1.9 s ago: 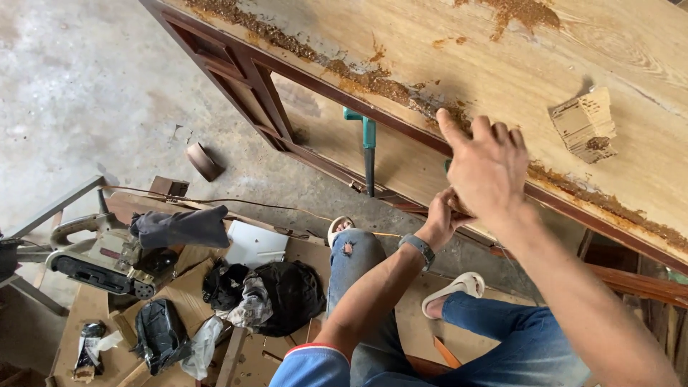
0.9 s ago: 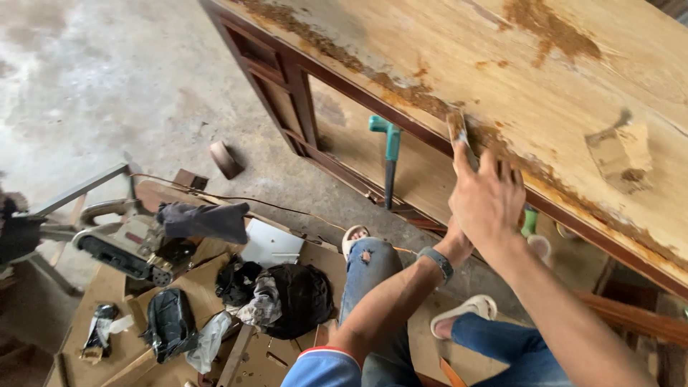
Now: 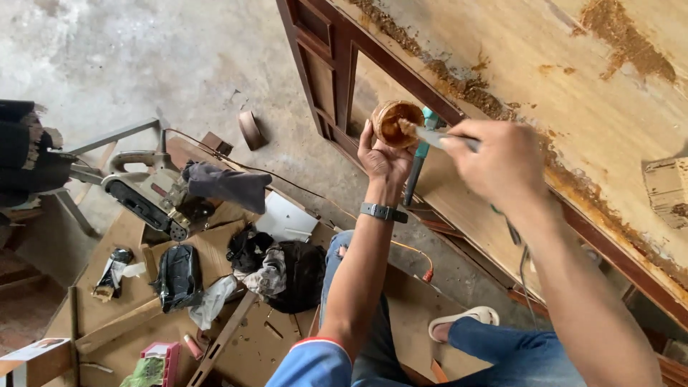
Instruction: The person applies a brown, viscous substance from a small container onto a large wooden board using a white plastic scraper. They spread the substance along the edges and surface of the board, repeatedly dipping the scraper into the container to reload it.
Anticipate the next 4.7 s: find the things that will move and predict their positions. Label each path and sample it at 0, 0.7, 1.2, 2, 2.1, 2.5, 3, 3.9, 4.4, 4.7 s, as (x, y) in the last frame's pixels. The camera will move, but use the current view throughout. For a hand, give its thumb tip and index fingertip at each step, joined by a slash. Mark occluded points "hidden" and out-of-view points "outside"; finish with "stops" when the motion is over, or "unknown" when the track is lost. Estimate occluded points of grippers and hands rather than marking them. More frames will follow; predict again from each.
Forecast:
small jar of brown paste: (398, 123) (393, 124) (402, 123) (390, 123) (390, 123) (376, 122) (364, 122) (364, 124) (367, 123) (370, 122)
white scraper with dark handle: (435, 138) (420, 132) (421, 141) (447, 64) (433, 59) (440, 48) (450, 33) (464, 40) (470, 52) (487, 14)
left hand: (367, 118)/(387, 113) (359, 120)/(373, 109) (368, 117)/(378, 112) (358, 123)/(375, 129) (357, 124)/(374, 129) (346, 128)/(363, 121) (335, 132)/(351, 122) (338, 130)/(360, 122) (340, 127)/(361, 120) (344, 127)/(364, 119)
right hand: (446, 151)/(446, 150) (416, 132)/(418, 148) (428, 145)/(430, 156) (461, 75)/(453, 81) (454, 78)/(449, 88) (402, 70)/(408, 66) (469, 37)/(451, 49) (475, 35)/(475, 33) (481, 41)/(484, 41) (499, 1)/outside

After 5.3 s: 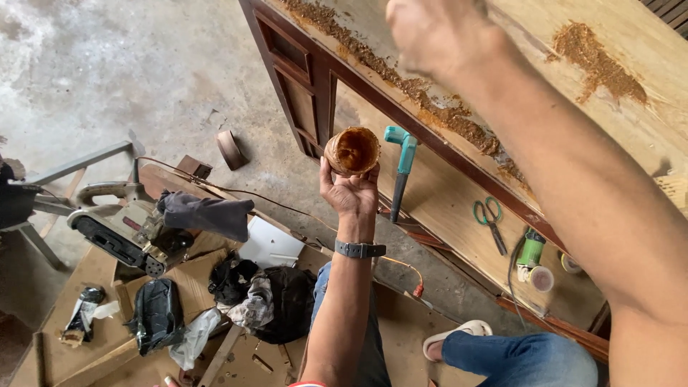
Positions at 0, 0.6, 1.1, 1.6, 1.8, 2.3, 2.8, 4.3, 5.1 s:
small jar of brown paste: (353, 152) (350, 151) (352, 151) (330, 154) (324, 153) (336, 153) (330, 154) (329, 138) (318, 140)
white scraper with dark handle: hidden hidden (406, 128) (386, 170) (402, 126) (367, 161) (374, 172) (377, 149) outside
left hand: (326, 158)/(346, 146) (322, 160)/(343, 148) (321, 158)/(342, 149) (295, 164)/(318, 156) (292, 165)/(313, 152) (304, 155)/(323, 136) (299, 163)/(309, 136) (304, 159)/(316, 143) (294, 164)/(311, 148)
right hand: (429, 41)/(433, 47) (427, 84)/(430, 104) (393, 156)/(391, 163) (390, 194)/(386, 194) (415, 155)/(424, 154) (364, 163)/(368, 161) (370, 169)/(371, 171) (394, 156)/(398, 153) outside

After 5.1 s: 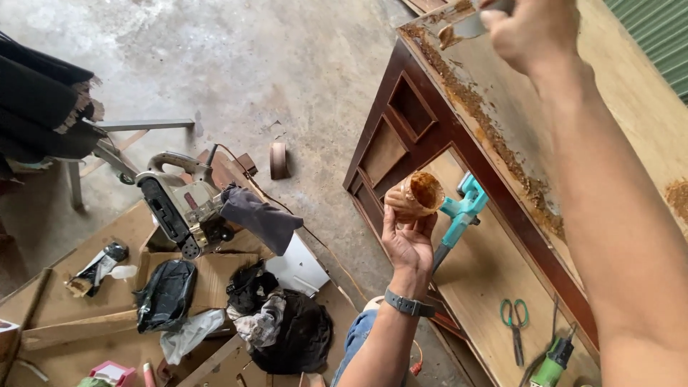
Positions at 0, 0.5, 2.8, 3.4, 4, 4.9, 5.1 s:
small jar of brown paste: (416, 196) (400, 194) (398, 196) (441, 215) (436, 211) stops
white scraper with dark handle: (471, 25) (415, 18) hidden (595, 227) (564, 209) (532, 179) (531, 179)
left hand: (388, 209)/(404, 199) (372, 207)/(389, 197) (373, 204)/(389, 201) (418, 225)/(428, 218) (413, 219)/(424, 215) stops
right hand: (486, 17)/(483, 7) (434, 2)/(431, 20) unknown

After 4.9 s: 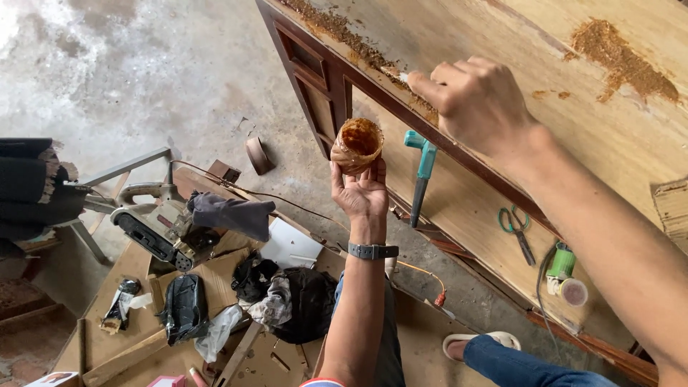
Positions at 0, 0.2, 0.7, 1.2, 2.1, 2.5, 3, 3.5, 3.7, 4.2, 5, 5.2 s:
small jar of brown paste: (358, 145) (359, 145) (360, 144) (392, 162) (668, 233) outside outside (521, 318) (495, 335) (491, 342) (501, 351) (500, 351)
white scraper with dark handle: (404, 78) (406, 79) (421, 98) (625, 114) outside outside outside outside outside outside outside outside
left hand: (334, 163)/(353, 154) (335, 162)/(355, 154) (334, 161)/(354, 161) (370, 163)/(384, 130) (652, 234)/(658, 161) outside outside (502, 313)/(498, 298) (475, 325)/(473, 321) (472, 329)/(467, 330) (478, 338)/(475, 343) (479, 339)/(475, 344)
right hand: (451, 78)/(409, 79) (449, 85)/(410, 81) (453, 117)/(424, 109) outside/(671, 172) outside outside outside outside outside outside outside outside

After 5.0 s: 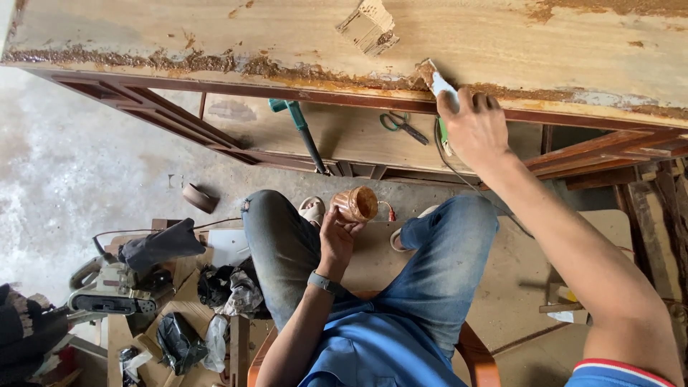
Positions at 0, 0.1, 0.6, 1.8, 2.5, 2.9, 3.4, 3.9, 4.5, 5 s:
small jar of brown paste: (356, 205) (355, 206) (354, 207) (391, 175) (491, 162) (529, 175) (506, 168) (489, 162) stops
white scraper with dark handle: (441, 84) (446, 73) (423, 111) (487, 165) (501, 189) (512, 210) (576, 208) outside outside outside
left hand: (332, 206)/(337, 211) (332, 206)/(338, 212) (331, 205)/(341, 212) (366, 170)/(378, 166) (496, 143)/(474, 127) (533, 160)/(509, 140) (490, 151)/(496, 158) (467, 149)/(482, 156) stops
right hand: (454, 109)/(443, 100) (464, 100)/(450, 84) (437, 143)/(421, 121) (510, 182)/(504, 176) (514, 192)/(509, 192) (522, 210)/(519, 207) (586, 225)/(582, 219) outside outside outside

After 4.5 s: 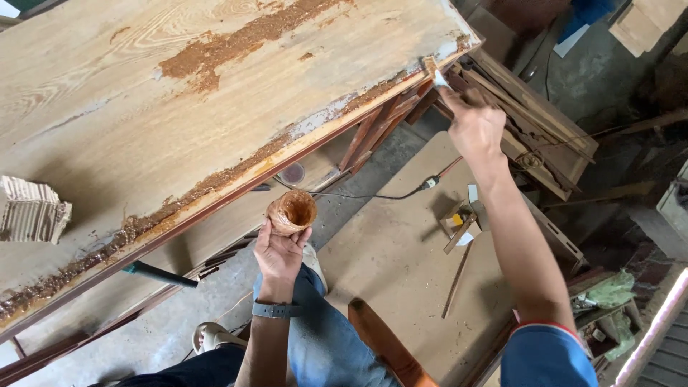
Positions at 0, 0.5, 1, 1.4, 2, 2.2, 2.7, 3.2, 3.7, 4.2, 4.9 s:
small jar of brown paste: (291, 212) (293, 211) (295, 209) (296, 210) (291, 203) (292, 202) (253, 217) (271, 241) (277, 240) (253, 237) (177, 226)
white scraper with dark handle: (439, 78) (447, 73) (464, 66) (437, 73) (380, 181) (349, 214) (357, 158) (394, 2) (360, 22) (370, 26) (211, 238)
left hand: (263, 220)/(281, 210) (265, 218)/(284, 209) (266, 216)/(284, 209) (267, 217)/(286, 210) (260, 209)/(279, 201) (255, 203)/(273, 192) (218, 229)/(241, 221) (243, 248)/(254, 233) (249, 251)/(255, 233) (221, 251)/(239, 219) (121, 248)/(145, 177)
right hand: (456, 101)/(442, 93) (462, 87)/(464, 89) (476, 78)/(478, 75) (459, 95)/(440, 81) (399, 196)/(400, 182) (369, 215)/(360, 214) (377, 157)/(380, 160) (418, 22)/(402, 22) (379, 39)/(376, 38) (384, 36)/(378, 37) (228, 243)/(235, 240)

